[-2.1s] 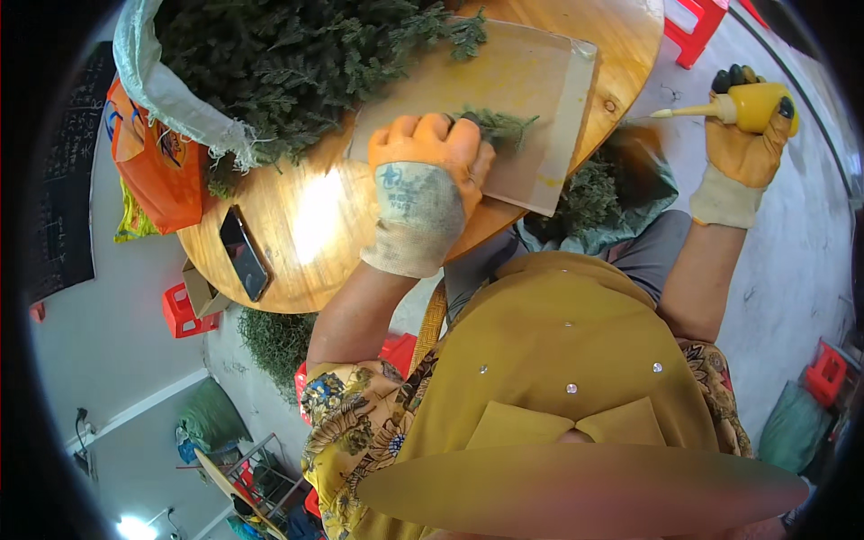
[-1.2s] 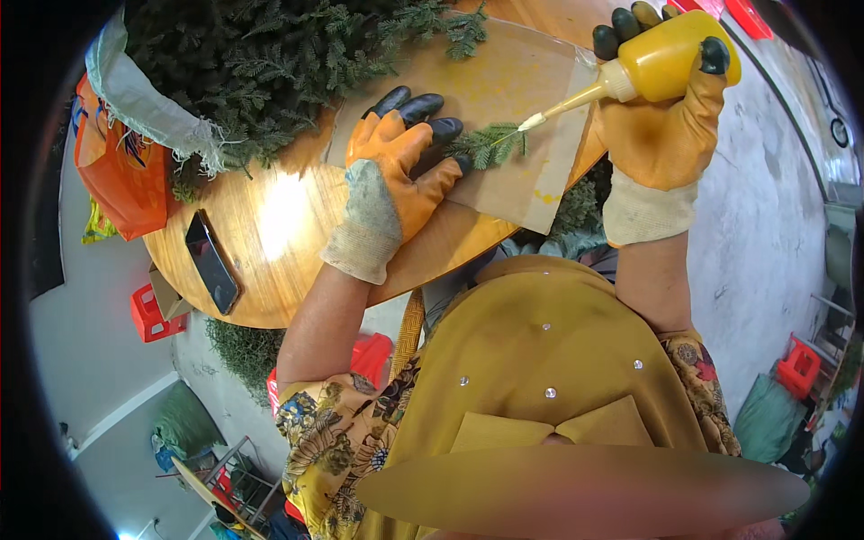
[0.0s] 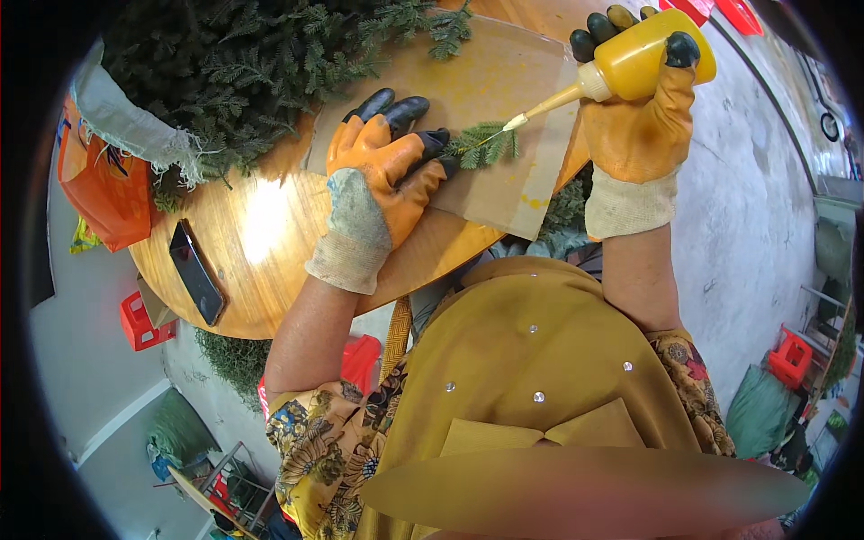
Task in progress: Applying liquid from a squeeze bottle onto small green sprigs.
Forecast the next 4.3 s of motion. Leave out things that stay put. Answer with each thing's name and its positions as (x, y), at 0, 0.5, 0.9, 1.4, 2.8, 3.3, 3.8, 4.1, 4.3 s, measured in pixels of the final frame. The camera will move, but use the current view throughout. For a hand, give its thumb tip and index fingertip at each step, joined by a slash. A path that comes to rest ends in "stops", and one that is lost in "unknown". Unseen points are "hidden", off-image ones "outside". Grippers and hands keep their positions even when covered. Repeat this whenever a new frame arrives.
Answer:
yellow squeeze bottle: (645, 58) (663, 63) (670, 65) (703, 87) (743, 143) (718, 93) (641, 44) stops
small green fir sprig: hidden hidden hidden hidden (478, 56) (491, 129) stops
right hand: (674, 90)/(659, 47) (738, 92)/(678, 28) (740, 93)/(693, 38) (746, 99)/(710, 53) (772, 148)/(752, 121) (770, 114)/(725, 57) (668, 55)/(642, 14) (671, 53)/(648, 9) (681, 52)/(647, 11)

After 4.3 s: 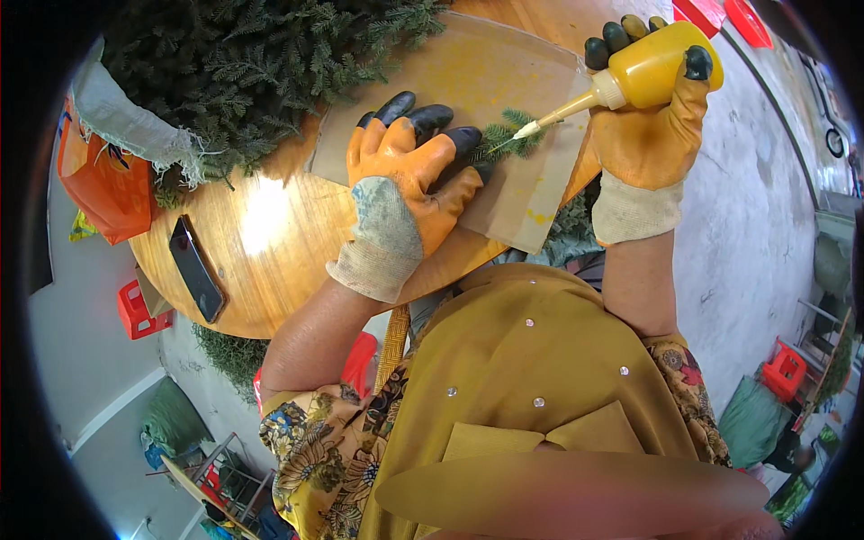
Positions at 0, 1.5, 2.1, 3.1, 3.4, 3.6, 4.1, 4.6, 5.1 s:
yellow squeeze bottle: (656, 66) (691, 90) (701, 102) (758, 171) (753, 161) (751, 160) (744, 143) (678, 91) (660, 91)
small green fir sprig: hidden hidden hidden hidden hidden (431, 46) (509, 154) stops
left hand: (460, 176)/(466, 142) (448, 170)/(457, 153) (450, 175)/(457, 159) (418, 95)/(406, 71) (368, 71)/(339, 70) (394, 102)/(370, 108) (423, 190)/(402, 150) (471, 180)/(469, 154) (473, 181)/(454, 176)
right hand: (703, 77)/(672, 30) (730, 92)/(696, 57) (737, 104)/(703, 73) (786, 183)/(770, 152) (782, 170)/(764, 139) (779, 167)/(761, 138) (782, 154)/(755, 116) (702, 104)/(680, 57) (695, 121)/(669, 61)

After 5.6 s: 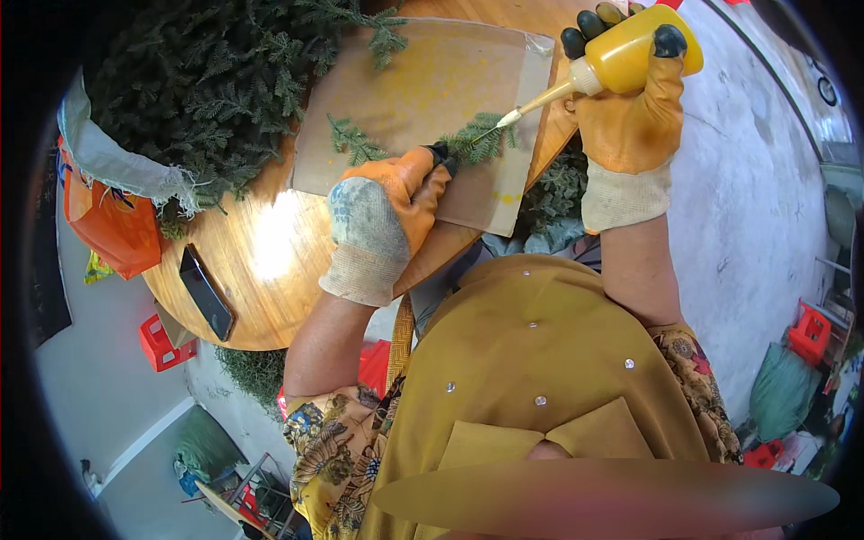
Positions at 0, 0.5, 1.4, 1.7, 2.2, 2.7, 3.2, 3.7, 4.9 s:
yellow squeeze bottle: (635, 53) (650, 53) (700, 83) (719, 104) (740, 123) (726, 113) (720, 104) (713, 98) (596, 17)
small green fir sprig: (477, 139) (479, 140) (477, 136) (484, 117) hidden hidden hidden hidden hidden
small green fir sprig: (355, 140) (355, 140) (355, 140) (355, 140) (355, 140) (355, 140) (355, 140) (471, 145) (459, 127)
left hand: (446, 175)/(427, 179) (440, 179)/(432, 172) (444, 182)/(402, 131) (473, 157)/(444, 142) (554, 194)/(541, 165) (292, 172)/(297, 144) (375, 131)/(401, 112) (453, 205)/(425, 172) (419, 175)/(417, 158)
right hand: (669, 82)/(632, 34) (683, 46)/(647, 23) (731, 87)/(703, 56) (743, 105)/(730, 72) (773, 148)/(757, 109) (757, 114)/(733, 86) (749, 104)/(725, 76) (745, 99)/(715, 69) (632, 21)/outside

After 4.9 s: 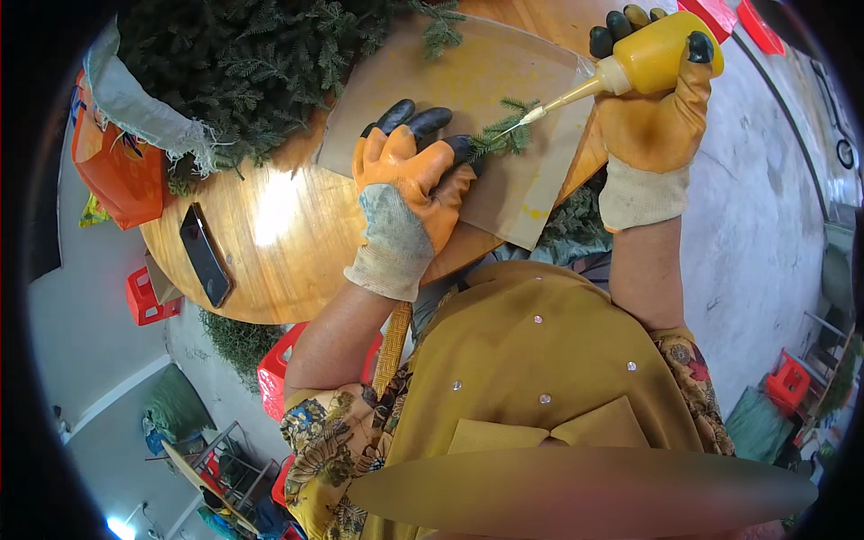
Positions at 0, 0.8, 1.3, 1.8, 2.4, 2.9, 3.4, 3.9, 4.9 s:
yellow squeeze bottle: (659, 55) (654, 59) (662, 61) (669, 59) (717, 88) (760, 115) (704, 81) (711, 86) (757, 136)
small green fir sprig: (504, 132) (501, 134) (503, 131) (501, 130) (514, 135) (515, 141) (517, 151) (516, 159) (530, 153)
left hand: (454, 172)/(456, 154) (456, 177)/(460, 158) (453, 178)/(460, 163) (450, 181)/(454, 165) (458, 183)/(467, 159) (469, 182)/(475, 160) (481, 187)/(479, 165) (471, 185)/(477, 164) (467, 176)/(466, 167)
right hand: (692, 68)/(664, 24) (691, 57)/(653, 25) (724, 76)/(676, 29) (724, 63)/(677, 26) (784, 127)/(734, 55) (817, 159)/(779, 77) (783, 120)/(712, 30) (781, 124)/(716, 35) (804, 168)/(768, 100)

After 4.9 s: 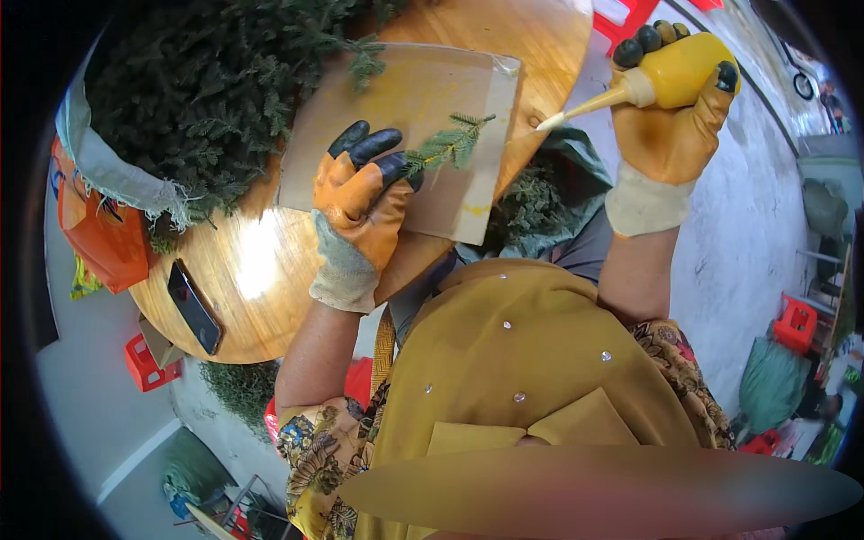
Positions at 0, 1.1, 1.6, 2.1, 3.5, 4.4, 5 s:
yellow squeeze bottle: (679, 73) (709, 125) (677, 96) (612, 52) (631, 53) (608, 57) (594, 33)
small green fir sprig: hidden hidden (419, 163) (431, 166) (431, 166) (403, 135) (412, 141)
left hand: (409, 181)/(405, 173) (357, 79)/(331, 81) (387, 191)/(384, 156) (397, 204)/(390, 170) (344, 183)/(342, 175) (384, 177)/(379, 144) (390, 168)/(383, 148)
right hand: (735, 88)/(683, 35) (742, 130)/(712, 96) (720, 98)/(676, 57) (640, 62)/(614, 22) (694, 59)/(628, 11) (657, 51)/(601, 19) (661, 32)/outside

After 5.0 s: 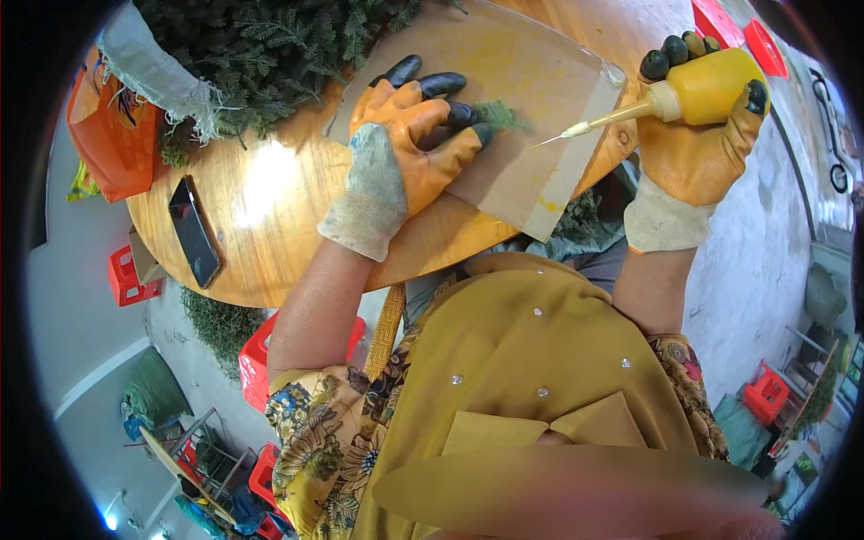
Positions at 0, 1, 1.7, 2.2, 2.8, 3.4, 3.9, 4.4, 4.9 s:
yellow squeeze bottle: (710, 88) (649, 58) (674, 77) (694, 94) (660, 57) (673, 73) (695, 95) (711, 107) (707, 109)
small green fir sprig: (494, 119) (497, 135) (501, 134) stops
left hand: (465, 140)/(463, 117) (477, 160)/(470, 120) (472, 157)/(471, 120) (472, 154)/(474, 117) (471, 155)/(473, 119) (471, 152)/(473, 118) (471, 150)/(472, 115) stops
right hand: (768, 115)/(711, 46) (705, 64)/(659, 16) (718, 82)/(681, 38) (743, 112)/(703, 55) (707, 83)/(702, 28) (719, 81)/(683, 34) (747, 119)/(705, 55) (765, 138)/(727, 67) (763, 132)/(704, 55)

